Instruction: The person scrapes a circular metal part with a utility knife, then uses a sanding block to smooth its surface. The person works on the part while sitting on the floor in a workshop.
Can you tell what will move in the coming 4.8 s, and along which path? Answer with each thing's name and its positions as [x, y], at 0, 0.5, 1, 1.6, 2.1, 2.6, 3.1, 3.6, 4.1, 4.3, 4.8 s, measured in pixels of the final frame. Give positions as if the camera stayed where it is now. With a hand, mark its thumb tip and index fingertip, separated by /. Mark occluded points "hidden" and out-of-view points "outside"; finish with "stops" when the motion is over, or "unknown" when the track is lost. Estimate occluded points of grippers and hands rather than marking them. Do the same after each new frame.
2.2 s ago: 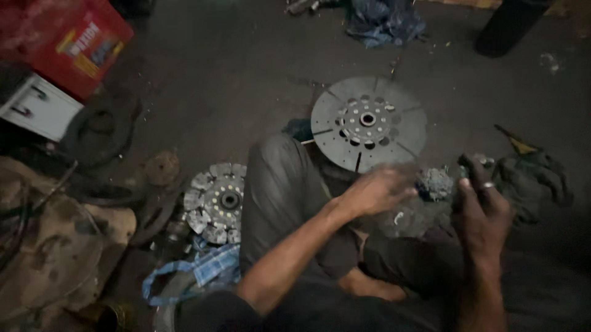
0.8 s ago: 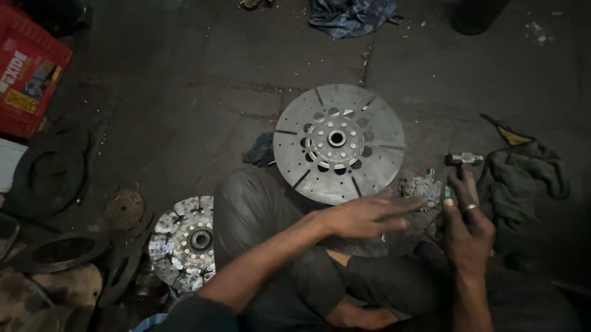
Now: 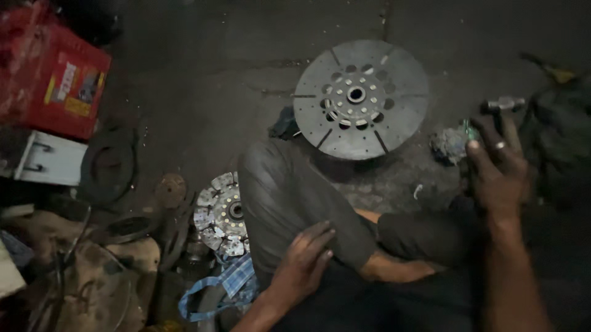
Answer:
flat grey remote-like block with buttons: hidden hidden hidden hidden hidden [251, 178] [258, 165] [236, 147] [195, 133] [207, 140] [164, 146]
green utility knife: [470, 135] [438, 125] [444, 140] [448, 144] [444, 144] [441, 148] [433, 145] [439, 145] [435, 148] [438, 151] [431, 150]
left hand: [334, 254]/[336, 228] [376, 314]/[388, 297] [337, 255]/[346, 231] [296, 224]/[299, 199] [288, 227]/[288, 200] [253, 179]/[252, 148] [266, 185]/[266, 137] [243, 160]/[224, 145] [207, 151]/[186, 131] [211, 156]/[194, 145] [166, 157]/[175, 134]
right hand: [472, 146]/[478, 126] [438, 144]/[438, 147] [446, 152]/[447, 161] [447, 148]/[449, 153] [449, 140]/[451, 140] [444, 156]/[446, 145] [435, 157]/[437, 136] [440, 156]/[445, 148] [438, 159]/[445, 145] [439, 161]/[441, 142] [431, 157]/[438, 152]

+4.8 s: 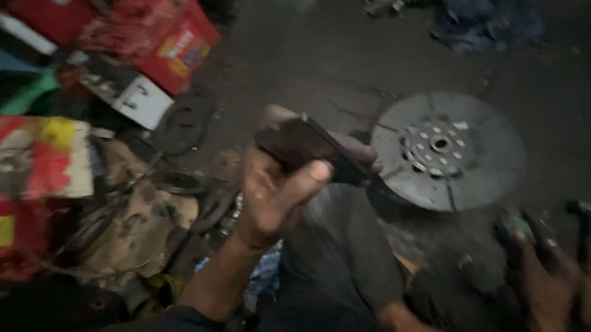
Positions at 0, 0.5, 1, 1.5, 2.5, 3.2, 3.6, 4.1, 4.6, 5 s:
flat grey remote-like block with buttons: [323, 152] [446, 120] hidden hidden hidden hidden hidden hidden hidden hidden
green utility knife: [515, 226] [478, 250] hidden hidden [471, 222] [472, 221] [467, 207] [465, 205] [457, 202] [459, 206]
left hand: [324, 164]/[335, 144] [445, 131]/[440, 100] [471, 151]/[493, 135] [501, 178]/[520, 157] [496, 292]/[522, 274] [503, 300]/[526, 278] [505, 298]/[525, 276] [503, 292]/[522, 272] [509, 294]/[536, 281] [517, 305]/[544, 297]
right hand: [515, 233]/[523, 231] [480, 259]/[488, 233] [470, 269]/[475, 227] [473, 264]/[481, 226] [476, 242]/[478, 211] [487, 244]/[482, 213] [476, 225]/[471, 202] [480, 222]/[471, 200] [470, 217]/[462, 197] [473, 223]/[462, 202]

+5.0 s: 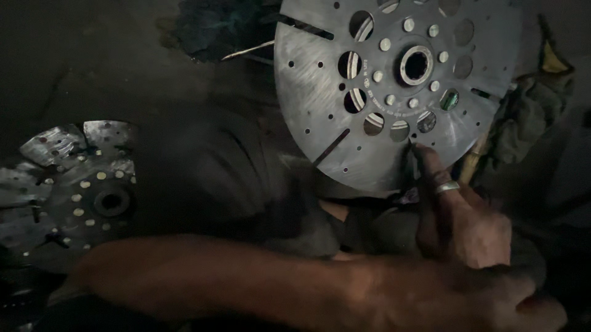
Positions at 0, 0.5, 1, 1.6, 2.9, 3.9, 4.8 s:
green utility knife: [415, 162] [414, 156] [416, 143] [429, 133] [427, 128] [421, 123] [429, 115]
left hand: outside/[526, 324] outside/[536, 325] outside/[559, 322] outside outside/[574, 329] outside/[539, 312] outside/[527, 309]
right hand: [433, 193]/[423, 159] [428, 180]/[417, 142] [436, 187]/[425, 139] [447, 181]/[439, 142] [450, 166]/[438, 115] [441, 169]/[430, 115] [440, 173]/[430, 119]

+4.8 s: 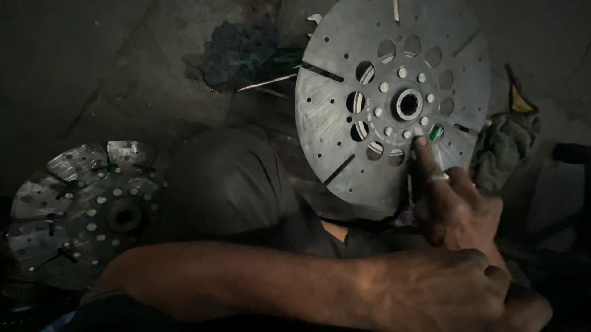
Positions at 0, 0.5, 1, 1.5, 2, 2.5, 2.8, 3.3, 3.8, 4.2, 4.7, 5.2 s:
large grey slotted clutch disc: [402, 105] [402, 105] [402, 105] [402, 105] [402, 105] [402, 105] [402, 105] [402, 105] [402, 105] [404, 91] [404, 93] [410, 95]
green utility knife: [417, 143] [425, 147] [417, 150] [415, 149] [417, 148] [418, 143] [421, 138] [418, 144] [415, 148] [418, 154] [417, 153] [410, 153]
left hand: outside/[511, 312] outside/[513, 310] outside/[497, 305] outside/[492, 309] outside/[506, 303] outside/[499, 305] outside/[497, 309] [491, 148]/[542, 93] outside outside outside [313, 10]/outside
right hand: [428, 193]/[418, 146] [438, 175]/[440, 138] [437, 194]/[430, 142] [427, 197]/[429, 142] [427, 194]/[429, 145] [434, 193]/[431, 140] [427, 186]/[431, 138] [421, 188]/[425, 148] [417, 193]/[426, 151] [423, 199]/[430, 146] [413, 199]/[427, 152] [407, 192]/[421, 144]

